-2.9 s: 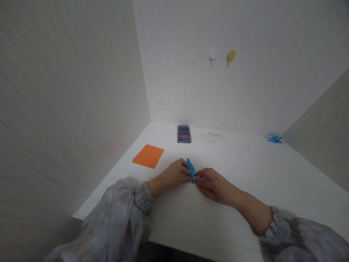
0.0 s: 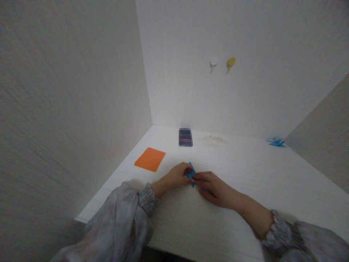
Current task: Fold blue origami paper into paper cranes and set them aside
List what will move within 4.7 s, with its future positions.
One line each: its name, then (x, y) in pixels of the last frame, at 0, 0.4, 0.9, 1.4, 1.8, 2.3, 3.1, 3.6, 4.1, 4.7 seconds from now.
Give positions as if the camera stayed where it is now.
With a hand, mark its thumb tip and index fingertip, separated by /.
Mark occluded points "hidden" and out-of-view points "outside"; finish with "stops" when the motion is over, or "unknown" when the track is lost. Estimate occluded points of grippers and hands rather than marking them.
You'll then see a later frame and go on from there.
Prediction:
left hand: (194, 182)/(193, 171) (193, 183)/(193, 171) (196, 184)/(193, 171) (197, 187)/(192, 163) (197, 187)/(194, 162) (197, 187)/(193, 161) (196, 185)/(196, 173) (197, 184)/(196, 179) stops
right hand: (202, 191)/(190, 182) (205, 187)/(195, 177) (205, 186)/(194, 177) (205, 183)/(193, 176) (204, 180)/(194, 173) (198, 174)/(191, 166) (200, 176)/(189, 169) (198, 173)/(189, 166) (196, 170)/(191, 160) (197, 173)/(190, 170)

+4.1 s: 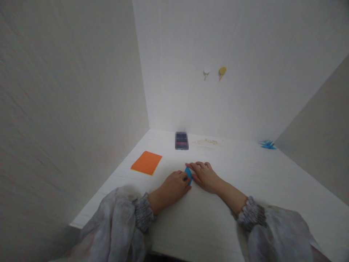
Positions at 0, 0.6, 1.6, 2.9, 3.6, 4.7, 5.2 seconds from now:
blue folded origami paper: (188, 174) (187, 175) (192, 175) (190, 180) stops
left hand: (193, 187)/(191, 185) (191, 193)/(191, 185) (189, 186)/(185, 188) (187, 181)/(190, 183) stops
right hand: (191, 175)/(186, 164) (192, 178)/(186, 174) (198, 182)/(193, 176) (192, 187)/(190, 186) (193, 182)/(191, 184) stops

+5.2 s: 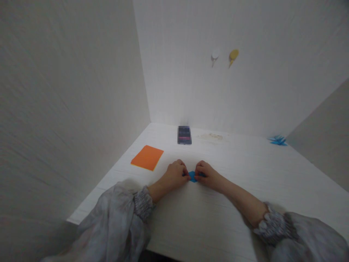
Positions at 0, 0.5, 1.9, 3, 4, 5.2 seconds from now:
left hand: (189, 178)/(189, 178) (190, 178)/(189, 178) (188, 176)/(188, 177) (188, 178)/(188, 166) (189, 184)/(197, 182) (192, 182)/(195, 182)

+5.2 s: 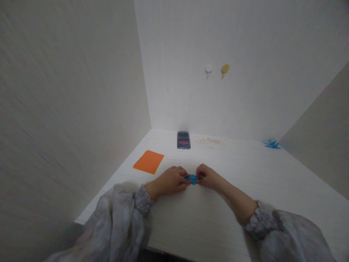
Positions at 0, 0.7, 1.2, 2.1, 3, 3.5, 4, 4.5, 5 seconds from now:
left hand: (189, 185)/(192, 185) (186, 186)/(191, 185) (187, 180)/(189, 178) (189, 181)/(191, 183) (192, 186)/(191, 187) stops
right hand: (199, 182)/(198, 179) (199, 181)/(194, 177) (196, 189)/(190, 187) (194, 188)/(191, 188) (196, 185)/(193, 186) (194, 185)/(194, 186) (194, 183)/(195, 185) stops

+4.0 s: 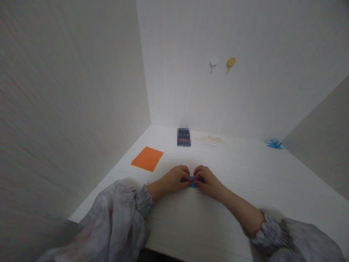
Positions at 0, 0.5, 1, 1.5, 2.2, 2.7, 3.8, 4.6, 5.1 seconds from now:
left hand: (192, 185)/(193, 185) (191, 185)/(193, 185) (191, 185)/(194, 184) (191, 185)/(193, 184) (191, 189)/(191, 187) (191, 189)/(192, 185) (193, 185)/(191, 180) (185, 185)/(187, 172) (192, 179)/(189, 171)
right hand: (195, 181)/(196, 183) (195, 182)/(197, 182) (196, 181)/(198, 182) (195, 181)/(197, 180) (198, 180)/(195, 178) (204, 179)/(200, 179) (195, 181)/(195, 177) stops

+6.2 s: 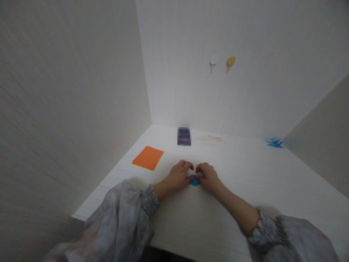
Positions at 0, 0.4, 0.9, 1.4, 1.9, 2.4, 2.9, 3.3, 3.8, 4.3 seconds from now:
left hand: (193, 179)/(193, 169) (194, 178)/(195, 167) (193, 179)/(192, 167) (193, 179)/(192, 172) (195, 179)/(193, 174) (196, 179)/(194, 174) (195, 173)/(195, 171) (196, 176)/(195, 172) (194, 177)/(195, 178) (193, 183)/(198, 183)
right hand: (198, 176)/(196, 172) (202, 176)/(196, 170) (199, 183)/(192, 178) (202, 183)/(196, 181) (197, 181)/(199, 177) (199, 181)/(200, 176) (201, 180)/(201, 176) (202, 178)/(202, 174) (202, 178)/(199, 179) (201, 184)/(198, 184)

